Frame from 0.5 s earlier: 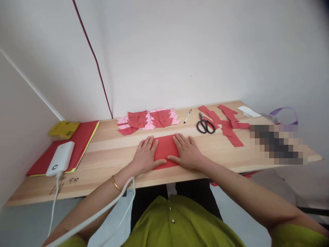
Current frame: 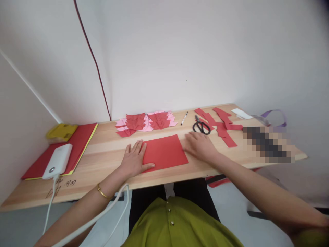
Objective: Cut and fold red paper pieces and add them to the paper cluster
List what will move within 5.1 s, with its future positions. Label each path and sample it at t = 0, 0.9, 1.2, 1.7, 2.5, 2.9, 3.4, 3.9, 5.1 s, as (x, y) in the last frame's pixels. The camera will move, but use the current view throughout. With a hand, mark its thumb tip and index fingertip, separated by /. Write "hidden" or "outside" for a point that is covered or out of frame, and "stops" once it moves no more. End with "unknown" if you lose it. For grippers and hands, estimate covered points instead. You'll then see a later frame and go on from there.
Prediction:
black-handled scissors: (200, 126) (205, 129) (206, 130) (185, 137) (161, 131) (162, 131) (178, 131) (191, 134) (191, 155)
left hand: (153, 165)/(146, 145) (167, 144)/(164, 140) (164, 143)/(163, 140) (162, 138)/(163, 137) (164, 139)/(163, 144) (164, 140)/(164, 146) (168, 143)/(167, 141) (160, 140)/(160, 139) (170, 150)/(174, 147)
right hand: (184, 146)/(186, 135) (204, 128)/(207, 129) (207, 131)/(203, 126) (186, 136)/(181, 132) (168, 132)/(164, 125) (171, 128)/(168, 127) (181, 137)/(181, 124) (194, 139)/(189, 131) (198, 163)/(189, 157)

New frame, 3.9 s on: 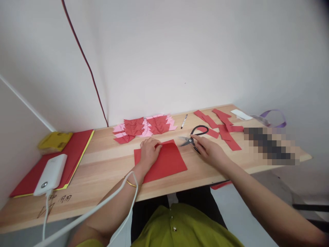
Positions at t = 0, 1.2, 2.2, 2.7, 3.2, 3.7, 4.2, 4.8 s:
black-handled scissors: (194, 139) (195, 163) (194, 165) (192, 164) (192, 166) (187, 168) (183, 170) (181, 171)
left hand: (161, 146)/(161, 145) (172, 156)/(175, 153) (168, 161)/(172, 153) (164, 164)/(170, 154) (165, 164)/(170, 154) (163, 164)/(169, 155) (164, 164)/(170, 154) (160, 166)/(165, 158)
right hand: (197, 144)/(191, 136) (203, 170)/(192, 164) (203, 170)/(194, 165) (201, 171)/(192, 167) (199, 173)/(189, 169) (194, 175)/(185, 171) (191, 177)/(181, 173) (189, 178)/(180, 174)

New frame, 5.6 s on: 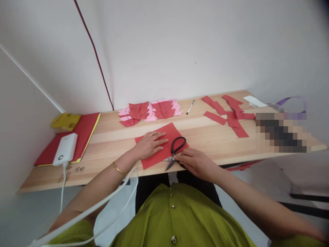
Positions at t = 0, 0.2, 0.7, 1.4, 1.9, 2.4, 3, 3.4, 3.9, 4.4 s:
black-handled scissors: (175, 155) (173, 155) (170, 156) (169, 158) (165, 159) (162, 162) (174, 152) (213, 113) (215, 116) (215, 116)
left hand: (162, 148)/(168, 141) (162, 148)/(168, 141) (162, 148)/(168, 141) (163, 148)/(168, 140) (162, 148)/(168, 141) (161, 145)/(168, 139) (162, 146)/(167, 139) (158, 141)/(161, 136) (156, 138)/(152, 132) (154, 135)/(151, 129)
right hand: (181, 162)/(173, 159) (179, 162)/(172, 160) (177, 163)/(170, 161) (175, 164)/(168, 161) (171, 168)/(164, 164) (166, 171)/(160, 168) (182, 159)/(174, 155) (214, 115)/(211, 113) (175, 128)/(175, 123) (170, 123)/(173, 123)

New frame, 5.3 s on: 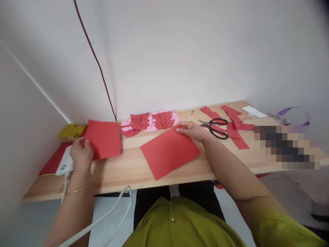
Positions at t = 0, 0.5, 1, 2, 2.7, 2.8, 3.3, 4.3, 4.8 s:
red paper sheet: (169, 151) (170, 127) (158, 117) (163, 140) (157, 130) (158, 132) (163, 137) (163, 137) (162, 139)
red paper sheet: (103, 139) (102, 146) stops
left hand: (90, 140)/(88, 139) (117, 137)/(115, 135) (151, 126)/(152, 123) (147, 129)/(149, 128) (150, 130)/(143, 122) (151, 132)/(144, 122) (155, 132)/(156, 133) (153, 134)/(156, 139) (151, 132)/(152, 137)
right hand: (177, 131)/(174, 130) (185, 117)/(183, 115) (183, 121)/(178, 122) (172, 130)/(174, 130) (173, 132)/(170, 128) (175, 130)/(170, 126) (169, 133)/(164, 131) (168, 133)/(164, 131) (167, 135)/(163, 135)

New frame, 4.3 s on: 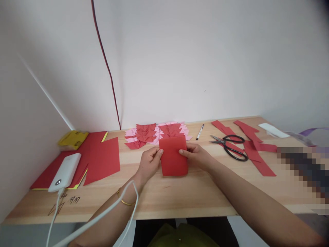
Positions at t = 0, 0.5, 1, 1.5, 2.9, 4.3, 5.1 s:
red paper sheet: (174, 155) (173, 158) (173, 161) (175, 164) (183, 159) (174, 151) (174, 163)
left hand: (163, 151)/(165, 156) (161, 148)/(161, 154) (160, 149)/(162, 154) (162, 151)/(163, 155) (174, 160)/(175, 158) (156, 146)/(156, 149) (158, 155)/(156, 152)
right hand: (180, 151)/(174, 148) (179, 154)/(173, 152) (180, 153)/(174, 150) (185, 145)/(186, 152) (194, 142)/(192, 145) (189, 140)/(188, 145) (185, 154)/(187, 154)

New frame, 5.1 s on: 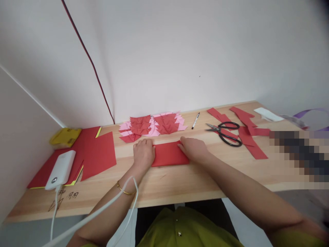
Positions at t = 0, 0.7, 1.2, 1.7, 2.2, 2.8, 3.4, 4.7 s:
red paper sheet: (170, 154) (168, 154) (169, 154) (169, 153) (168, 154) (168, 155) (166, 155) (165, 143)
left hand: (153, 146)/(152, 144) (167, 158)/(163, 149) (163, 165)/(165, 149) (163, 168)/(176, 165) (148, 175)/(156, 169) (148, 174)/(156, 168) (155, 150)/(153, 142) (152, 136)/(149, 139)
right hand: (180, 144)/(183, 143) (171, 154)/(176, 146) (179, 160)/(177, 146) (180, 160)/(177, 146) (182, 157)/(178, 147) (186, 172)/(179, 168) (178, 150)/(176, 139) (178, 135)/(184, 138)

